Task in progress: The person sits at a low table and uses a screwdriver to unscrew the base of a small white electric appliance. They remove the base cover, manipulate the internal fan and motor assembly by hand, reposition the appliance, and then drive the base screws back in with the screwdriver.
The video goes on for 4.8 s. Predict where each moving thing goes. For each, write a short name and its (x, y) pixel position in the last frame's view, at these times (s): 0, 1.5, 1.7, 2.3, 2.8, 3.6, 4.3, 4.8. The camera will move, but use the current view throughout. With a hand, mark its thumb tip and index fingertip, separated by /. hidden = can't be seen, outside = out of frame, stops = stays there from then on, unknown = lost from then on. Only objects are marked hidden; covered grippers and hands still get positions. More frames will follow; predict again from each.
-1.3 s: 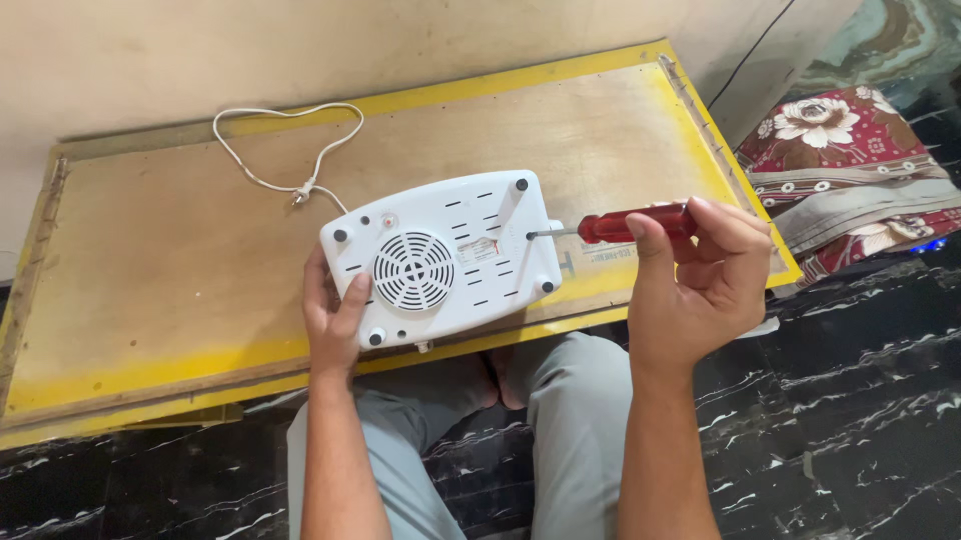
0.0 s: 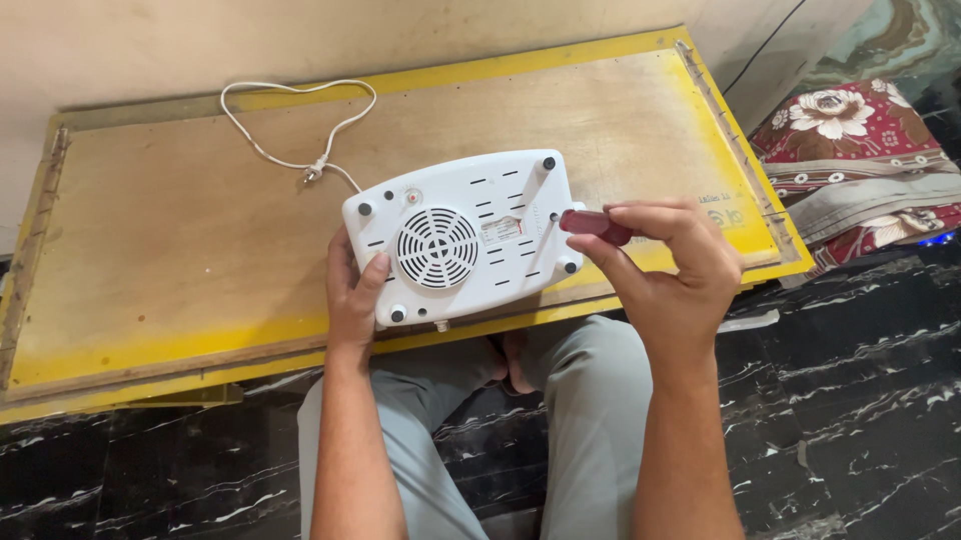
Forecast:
red-handled screwdriver: hidden (563, 221) hidden (547, 219) hidden hidden (550, 236) (675, 165)
right hand: (577, 239)/(620, 218) (587, 238)/(641, 205) (622, 259)/(626, 211) (611, 234)/(650, 214) (628, 259)/(623, 211) (630, 248)/(613, 221) (601, 216)/(644, 213) (792, 185)/(806, 206)

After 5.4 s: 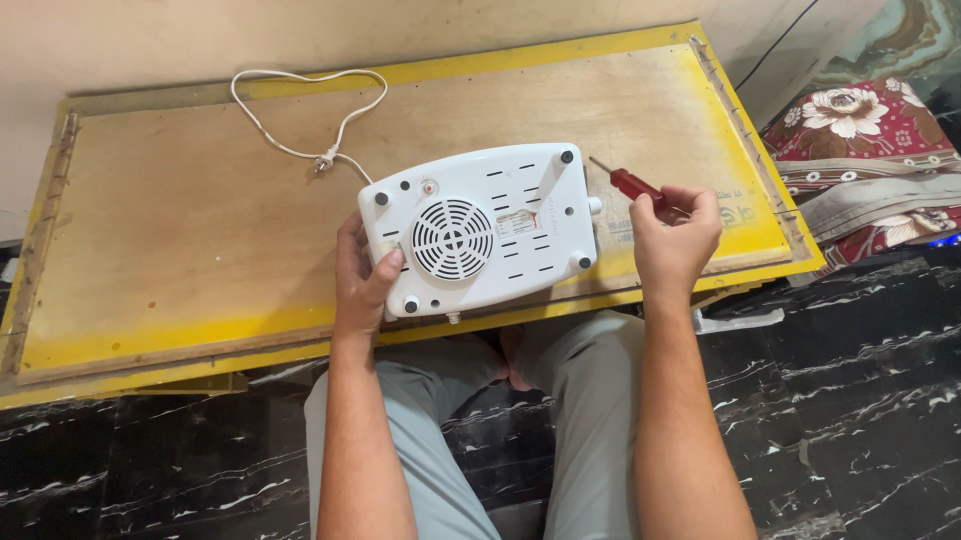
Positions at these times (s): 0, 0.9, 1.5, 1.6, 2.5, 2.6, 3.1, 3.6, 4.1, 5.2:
white mixer grinder base: (478, 231) (486, 228) (499, 215) (496, 210) (481, 198) (474, 196) (468, 197) (472, 196) (477, 202) (481, 218)
red-handled screwdriver: (631, 185) (573, 180) (573, 180) (573, 180) (573, 180) (573, 180) hidden hidden hidden hidden
round off-white motor coupler: hidden hidden hidden hidden hidden hidden hidden hidden (425, 132) (430, 150)
left hand: (396, 254)/(372, 208) (392, 247)/(381, 215) (409, 244)/(390, 196) (409, 250)/(379, 189) (353, 228)/(360, 187) (354, 224)/(357, 184) (326, 215)/(377, 205) (353, 216)/(388, 222) (379, 244)/(356, 191) (342, 210)/(377, 196)
right hand: (644, 196)/(665, 193) (612, 179)/(587, 216) (616, 147)/(574, 174) (619, 141)/(574, 161) (598, 178)/(565, 172) (592, 180)/(564, 173) (588, 154)/(569, 157) (589, 153)/(554, 154) (623, 145)/(550, 143) (601, 147)/(551, 157)

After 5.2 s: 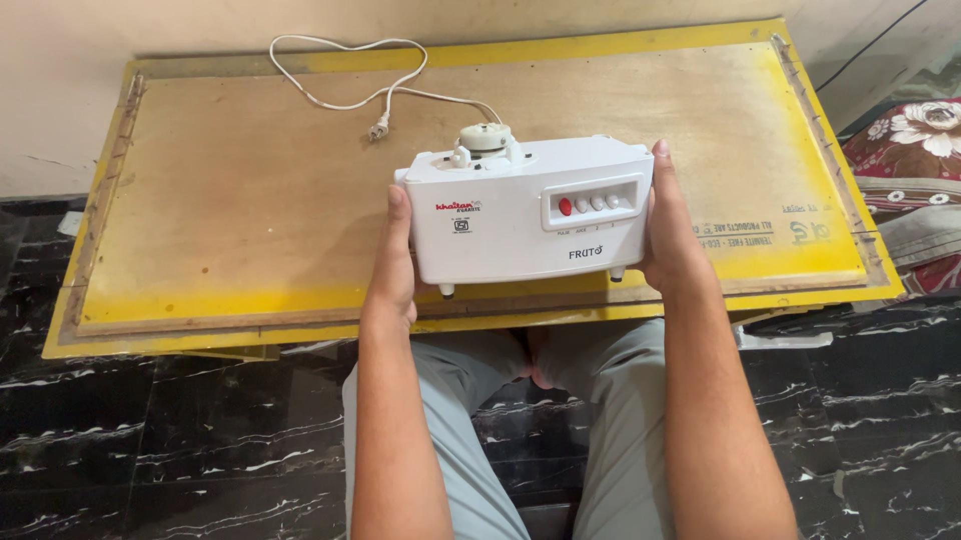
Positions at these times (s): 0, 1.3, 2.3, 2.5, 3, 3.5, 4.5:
white mixer grinder base: (529, 210) (536, 207) (532, 205) (532, 205) (539, 201) (559, 203) (546, 204)
left hand: (392, 191)/(424, 179) (498, 283)/(434, 151) (490, 276)/(433, 161) (496, 293)/(432, 161) (504, 264)/(434, 149) (514, 295)/(452, 142) (499, 280)/(440, 144)
right hand: (664, 147)/(605, 153) (649, 152)/(615, 147) (641, 149)/(601, 147) (640, 147)/(608, 146) (623, 166)/(619, 148) (650, 152)/(619, 164) (638, 150)/(603, 168)

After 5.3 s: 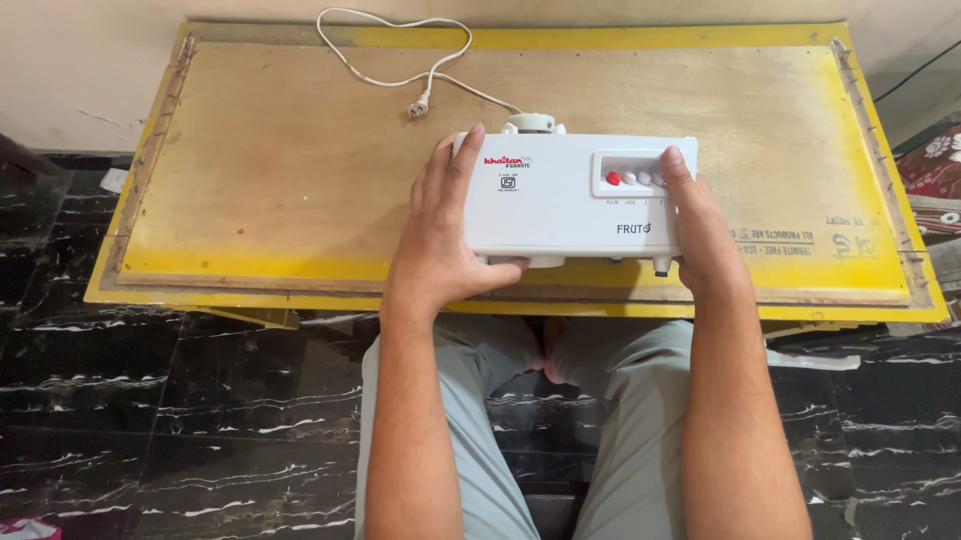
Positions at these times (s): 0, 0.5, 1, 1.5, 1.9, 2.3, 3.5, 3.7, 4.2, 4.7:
white mixer grinder base: (574, 195) (571, 196) (566, 209) (557, 202) (557, 193) (556, 192) (547, 179) (547, 178) stops
round off-white motor coupler: (532, 123) (530, 123) (528, 132) (517, 129) (521, 133) (521, 133) (513, 146) (513, 145) (510, 151) (524, 157)
left hand: (519, 265)/(476, 125) (529, 243)/(438, 126) (495, 199)/(451, 168) (475, 181)/(447, 165) (481, 199)/(442, 166) (461, 178)/(440, 176) (461, 202)/(437, 171) (460, 202)/(438, 172) (465, 182)/(427, 117) (505, 191)/(497, 116)
right hand: (675, 148)/(637, 169) (709, 146)/(643, 160) (695, 150)/(639, 175) (705, 152)/(643, 146) (686, 167)/(647, 157) (677, 163)/(630, 172) (654, 179)/(622, 175) (653, 181)/(627, 181) (641, 173)/(679, 163) (544, 218)/(555, 191)

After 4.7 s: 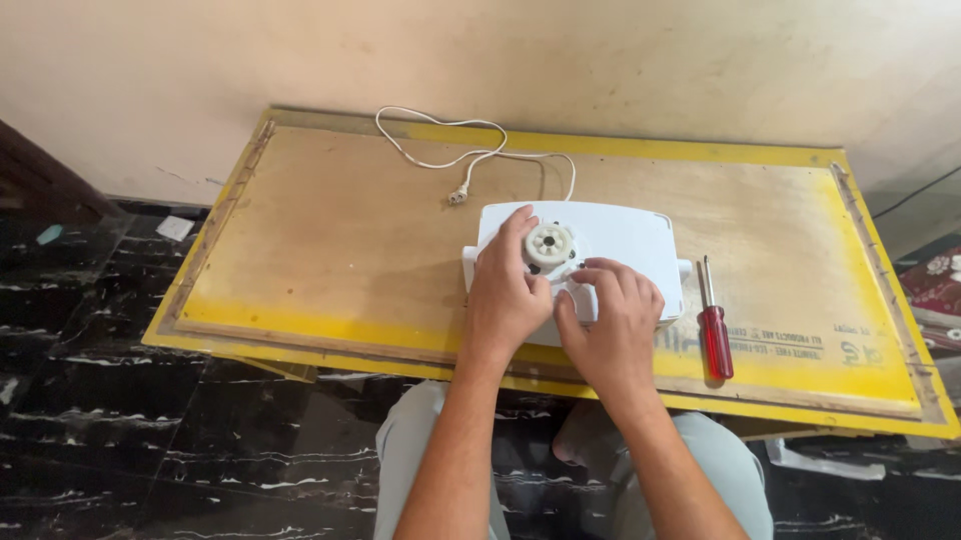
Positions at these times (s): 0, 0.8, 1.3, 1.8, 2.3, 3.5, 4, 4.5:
left hand: (530, 272)/(529, 208) (542, 278)/(534, 218) (549, 274)/(531, 221) (539, 274)/(539, 227) (548, 272)/(547, 237) (547, 279)/(548, 220) stops
right hand: (565, 300)/(576, 277) (554, 278)/(574, 240) (564, 276)/(582, 252) (557, 277)/(581, 237) (567, 273)/(573, 253) (563, 277)/(582, 243) (557, 280)/(568, 250) (560, 276)/(570, 250)

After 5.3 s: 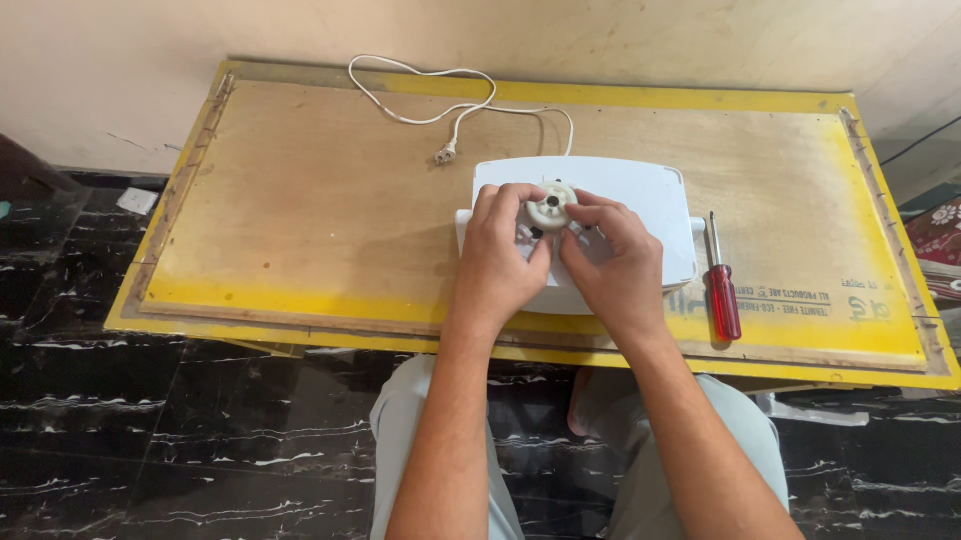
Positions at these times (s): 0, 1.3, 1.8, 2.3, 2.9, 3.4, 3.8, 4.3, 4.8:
right hand: (566, 234)/(570, 207) (569, 232)/(572, 214) (567, 234)/(573, 218) (564, 231)/(577, 229) (566, 233)/(577, 204) (559, 234)/(571, 204) (571, 232)/(570, 213) stops

